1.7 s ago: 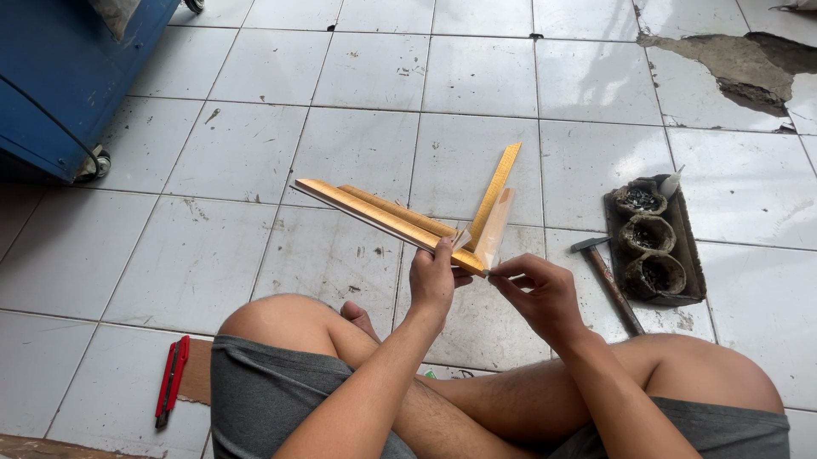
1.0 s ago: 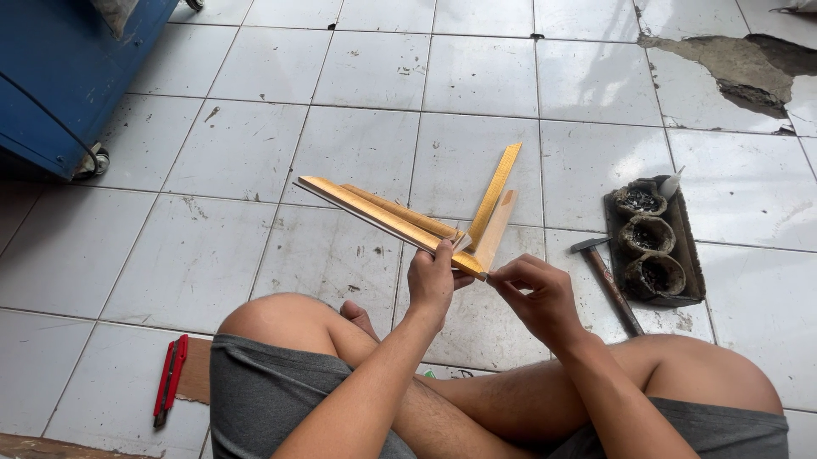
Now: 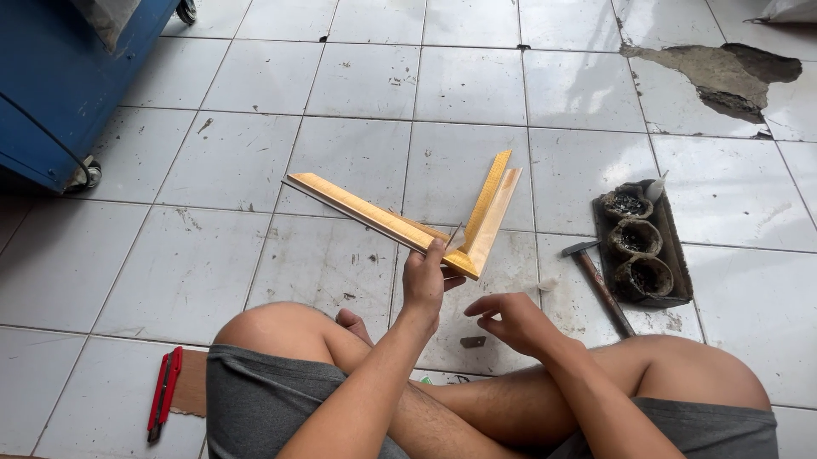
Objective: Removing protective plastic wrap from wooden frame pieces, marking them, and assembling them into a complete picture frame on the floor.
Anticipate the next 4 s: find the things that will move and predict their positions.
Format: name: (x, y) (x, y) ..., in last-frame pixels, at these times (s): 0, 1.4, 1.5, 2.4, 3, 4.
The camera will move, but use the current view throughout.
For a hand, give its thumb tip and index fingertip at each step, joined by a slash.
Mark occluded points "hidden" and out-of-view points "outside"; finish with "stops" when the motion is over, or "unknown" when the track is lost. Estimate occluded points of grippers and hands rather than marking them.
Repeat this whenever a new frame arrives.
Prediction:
L-shaped gold frame half with loose plastic wrap: (408, 236) (522, 233) (487, 237) (431, 264) stops
small white glue bottle: (548, 286) hidden hidden (547, 274) (503, 299) (505, 297)
left hand: (440, 240)/(442, 245) (527, 282)/(513, 243) (525, 284)/(500, 253) (411, 247)/(404, 248) stops
right hand: (481, 321)/(468, 313) (508, 266)/(515, 242) (493, 272)/(504, 244) (533, 277)/(531, 275) (493, 313)/(504, 318) (493, 306)/(504, 315)

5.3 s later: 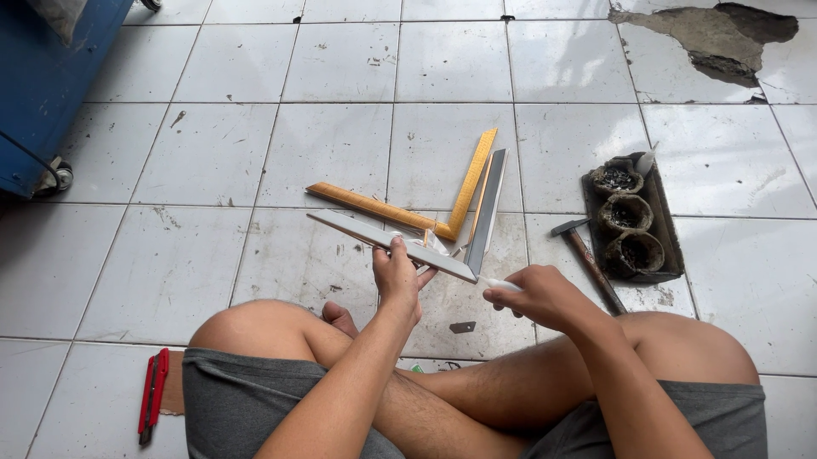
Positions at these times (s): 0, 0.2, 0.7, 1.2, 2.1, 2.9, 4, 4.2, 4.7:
L-shaped gold frame half with loose plastic wrap: (419, 254) (420, 255) (419, 254) (426, 240) (446, 223) (461, 248) (435, 244) (433, 248) (428, 252)
small white glue bottle: (502, 286) (538, 236) (537, 255) stops
left hand: (394, 239)/(388, 239) (394, 239)/(388, 241) (391, 239)/(389, 239) (403, 222)/(406, 218) (454, 235)/(453, 222) (444, 224)/(454, 230) (456, 264)/(440, 242) (446, 262)/(429, 240) (439, 265)/(423, 244)
right hand: (486, 293)/(499, 308) (524, 231)/(524, 237) (555, 257)/(576, 231) (478, 246)/(508, 249) (468, 271)/(471, 229) (566, 242)/(551, 231) (513, 251)/(492, 255) (502, 255)/(483, 262) (499, 281)/(494, 288)

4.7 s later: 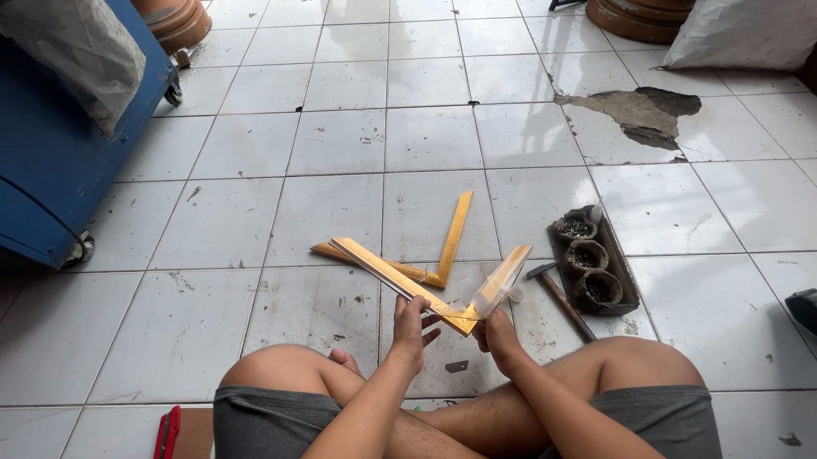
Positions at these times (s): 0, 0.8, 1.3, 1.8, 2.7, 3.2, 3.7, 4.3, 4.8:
L-shaped gold frame half with loose plastic wrap: (420, 295) (421, 287) (423, 261) (479, 216) (458, 228) stops
L-shaped gold frame half: (408, 270) (408, 270) (408, 270) (387, 254) (345, 261) stops
left hand: (431, 304)/(415, 288) (429, 286)/(421, 280) (443, 249)/(433, 255) (461, 281)/(436, 256) (418, 313)/(434, 302) (427, 312)/(439, 301) (433, 315)/(442, 297) (440, 286)/(440, 289) (459, 316)/(451, 299)
right hand: (484, 316)/(480, 323) (479, 316)/(461, 310) (413, 282)/(382, 305) (466, 255)/(454, 259) (467, 284)/(471, 270) (466, 294)/(472, 278) (461, 282)/(453, 278) (463, 291)/(476, 288) (466, 280)/(474, 293)

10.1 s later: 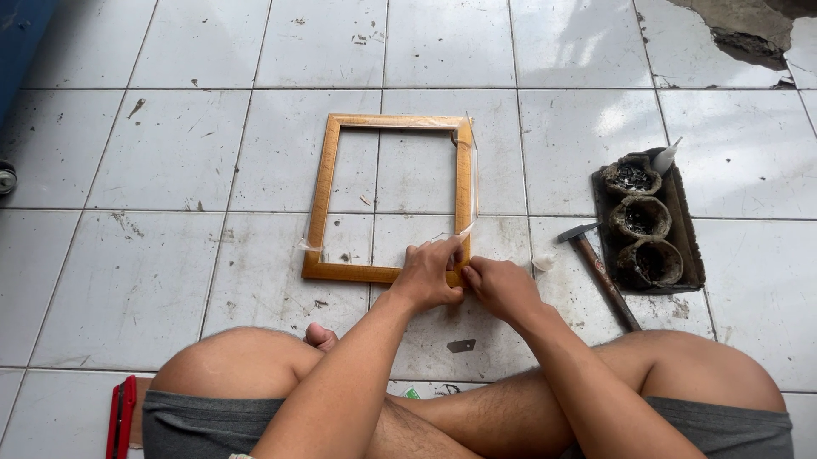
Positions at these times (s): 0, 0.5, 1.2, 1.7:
right hand: (469, 264)/(477, 286) (468, 274)/(477, 288) (465, 274)/(474, 290) (465, 268)/(473, 303)

